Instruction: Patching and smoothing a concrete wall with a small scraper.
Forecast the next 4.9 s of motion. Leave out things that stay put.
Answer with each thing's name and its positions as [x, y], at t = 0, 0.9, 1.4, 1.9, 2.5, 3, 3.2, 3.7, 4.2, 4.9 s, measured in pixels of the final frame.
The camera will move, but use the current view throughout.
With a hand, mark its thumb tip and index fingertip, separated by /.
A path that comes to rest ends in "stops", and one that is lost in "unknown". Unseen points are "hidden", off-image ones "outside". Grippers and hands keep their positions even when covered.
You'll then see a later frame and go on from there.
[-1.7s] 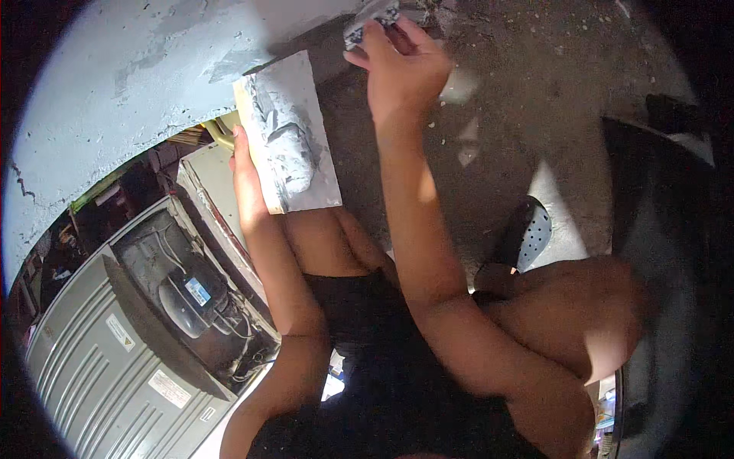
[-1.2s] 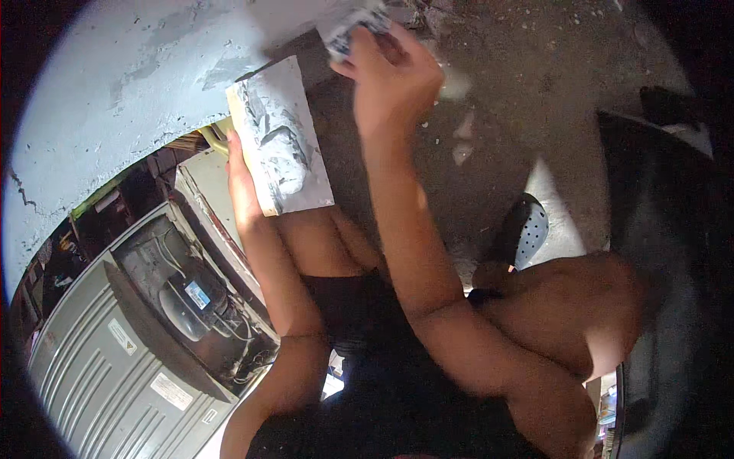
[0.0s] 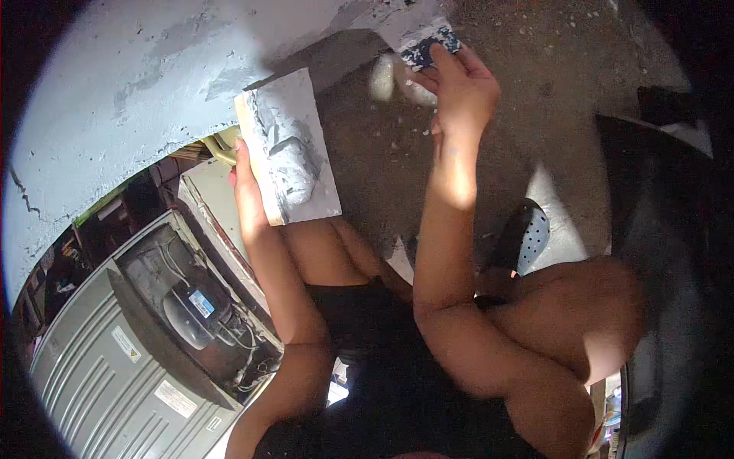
wide putty scraper with wooden grip: [288, 148] [284, 150] [281, 151] [266, 175] [267, 160] [260, 177] [255, 179] [254, 181] [253, 184] [251, 185]
small scraper with blue grip: [417, 36] [416, 26] [428, 29] [410, 81] [422, 97] [414, 80] [408, 80] [412, 83] [409, 82] [421, 86]
left hand: [235, 145]/[257, 138] [234, 145]/[260, 136] [233, 144]/[260, 136] [215, 164]/[249, 154] [209, 162]/[243, 144] [202, 174]/[241, 159] [200, 175]/[238, 162] stops
right hand: [438, 46]/[438, 38] [436, 39]/[434, 29] [450, 41]/[449, 35] [435, 67]/[429, 7] [426, 87]/[417, 7] [417, 69]/outside [415, 66]/outside [414, 69]/outside [420, 71]/outside [421, 72]/[405, 2]

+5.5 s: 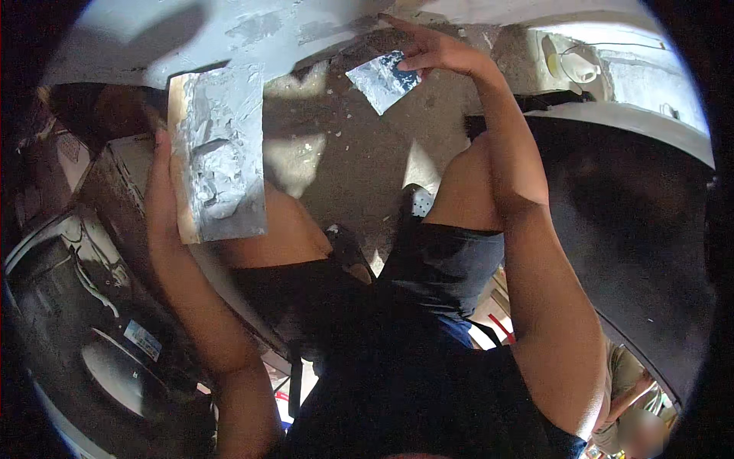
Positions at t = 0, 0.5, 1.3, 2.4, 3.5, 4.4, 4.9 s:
wide putty scraper with wooden grip: [217, 155] [214, 160] [211, 157] [195, 160] [200, 155] [198, 158] [207, 161]
small scraper with blue grip: [384, 81] [385, 83] [381, 86] [413, 37] hidden [375, 33] [397, 38]
left hand: [161, 133]/[200, 125] [158, 137]/[195, 131] [157, 135]/[193, 129] [147, 142]/[164, 147] [162, 129]/[181, 130] [154, 135]/[179, 131] [158, 136]/[186, 134]
right hand: [400, 69]/[386, 20] [405, 72]/[389, 23] [395, 71]/[382, 28] [436, 31]/[430, 36] [428, 2]/[420, 7] [424, 9]/[416, 4] [426, 31]/[425, 27]

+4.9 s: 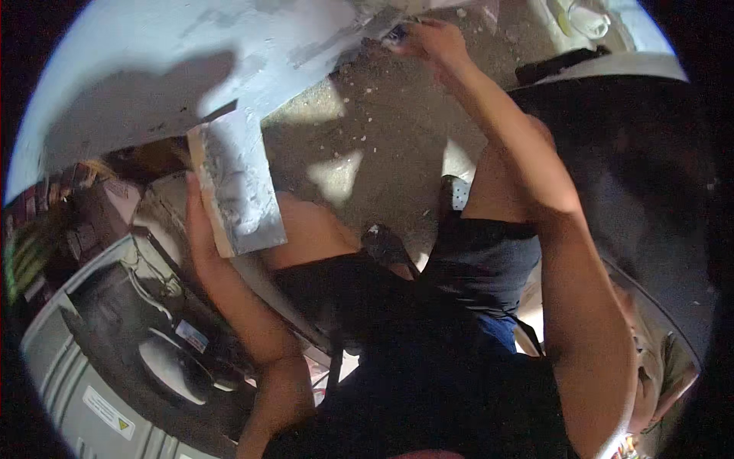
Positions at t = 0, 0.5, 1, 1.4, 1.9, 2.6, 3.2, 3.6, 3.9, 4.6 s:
wide putty scraper with wooden grip: [236, 184] [271, 165] [263, 134] [268, 151] [271, 151] [278, 156] [293, 148] [296, 151] [301, 143] [239, 161]
small scraper with blue grip: [385, 38] [307, 106] [279, 168] [249, 137] [289, 97] [283, 116] [313, 115] [315, 93] [384, 13] [379, 45]
left hand: [189, 171]/[215, 164] [216, 149]/[244, 135] [209, 138]/[242, 136] [215, 134]/[246, 137] [216, 136]/[245, 124] [230, 130]/[260, 129] [237, 127]/[270, 126] [243, 131]/[273, 126] [245, 139]/[276, 131] [190, 157]/[214, 156]
right hand: [409, 24]/[411, 20] [347, 76]/[340, 60] [323, 191]/[287, 183] [301, 148]/[262, 146] [358, 101]/[322, 96] [278, 91]/[286, 72] [315, 96]/[314, 92] [324, 72]/[313, 73] [414, 8]/[393, 7] [409, 48]/[409, 46]

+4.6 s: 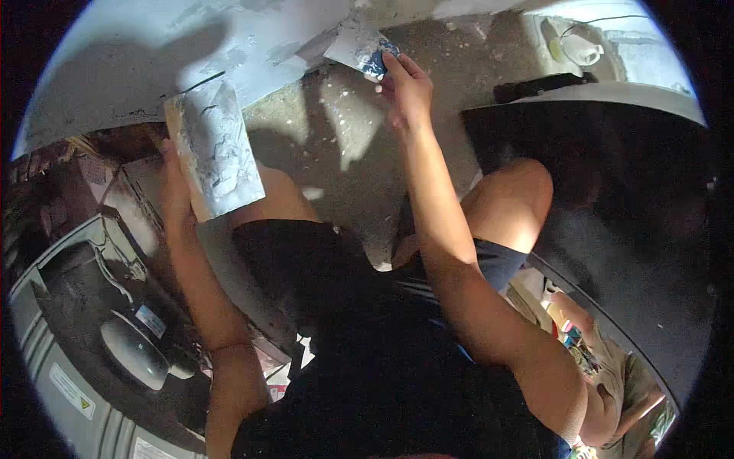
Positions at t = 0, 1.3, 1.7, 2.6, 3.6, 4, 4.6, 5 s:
wide putty scraper with wooden grip: [213, 150] [328, 109] [303, 114] [236, 167] stops
small scraper with blue grip: [361, 50] [412, 69] [390, 44] [370, 38] [325, 56] [374, 32] [328, 43] [312, 51]
left hand: [167, 141]/[190, 142] [281, 86]/[312, 94] [257, 100]/[286, 106] [185, 159]/[207, 155] stops
right hand: [390, 55]/[391, 54] [434, 68]/[427, 65] [415, 55]/[415, 51] [367, 57]/[374, 55] [316, 71]/[326, 62] [377, 48]/[384, 43] [326, 48]/[333, 39] [311, 70]/[316, 59]

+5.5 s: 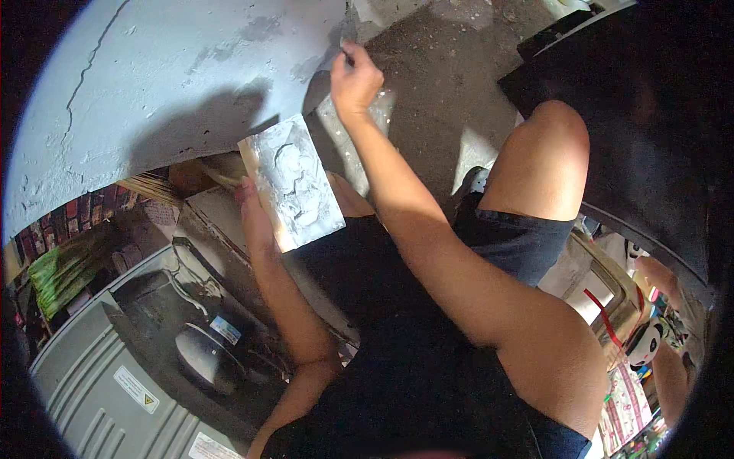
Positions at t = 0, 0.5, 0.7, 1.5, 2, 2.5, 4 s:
wide putty scraper with wooden grip: [291, 184] [287, 184] [280, 197] [268, 269] [271, 245] [271, 237] [269, 234]
small scraper with blue grip: [343, 45] [319, 65] [348, 63] [361, 20] [372, 21] [340, 28] [340, 41]
left hand: [243, 179]/[263, 175] [238, 182]/[256, 179] [236, 192]/[248, 191] [225, 246]/[244, 240] [233, 231]/[251, 228] [236, 224]/[254, 220] [238, 224]/[255, 216]
right hand: [344, 53]/[349, 44] [320, 81]/[322, 70] [365, 70]/[370, 63] [368, 21]/[363, 19] [380, 24]/[381, 19] [352, 48]/[355, 40] [339, 67]/[339, 59]

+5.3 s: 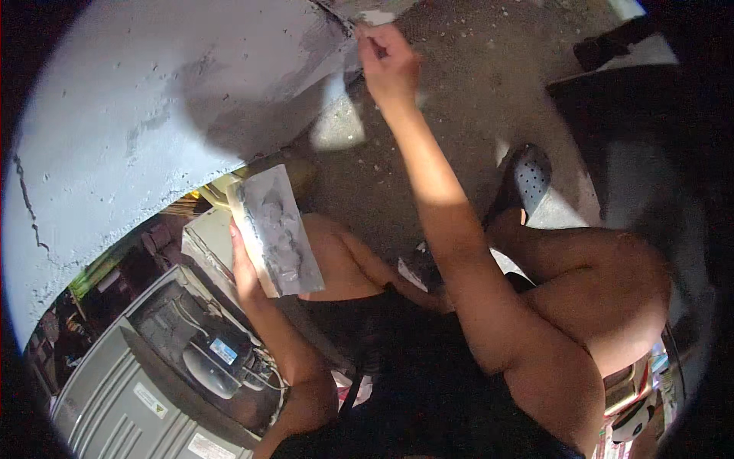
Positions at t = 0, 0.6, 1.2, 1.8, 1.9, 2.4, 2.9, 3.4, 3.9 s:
wide putty scraper with wooden grip: [275, 233] [270, 244] [276, 252] [268, 238] stops
small scraper with blue grip: [346, 25] [303, 97] [352, 30] [310, 62] [293, 85] [398, 44] [385, 38] [396, 26] [349, 31]
left hand: [229, 228]/[254, 211] [220, 245]/[246, 230] [226, 246]/[247, 237] [223, 232]/[249, 224] [222, 233]/[244, 225] [219, 232]/[243, 223] [225, 228]/[248, 222] stops
right hand: [362, 38]/[363, 33] [310, 111]/[310, 105] [365, 47]/[366, 39] [309, 88]/[308, 83] [293, 113]/[290, 109] [409, 59]/[416, 59] [395, 46]/[401, 34] [406, 44]/[413, 31] [365, 60]/[363, 40]

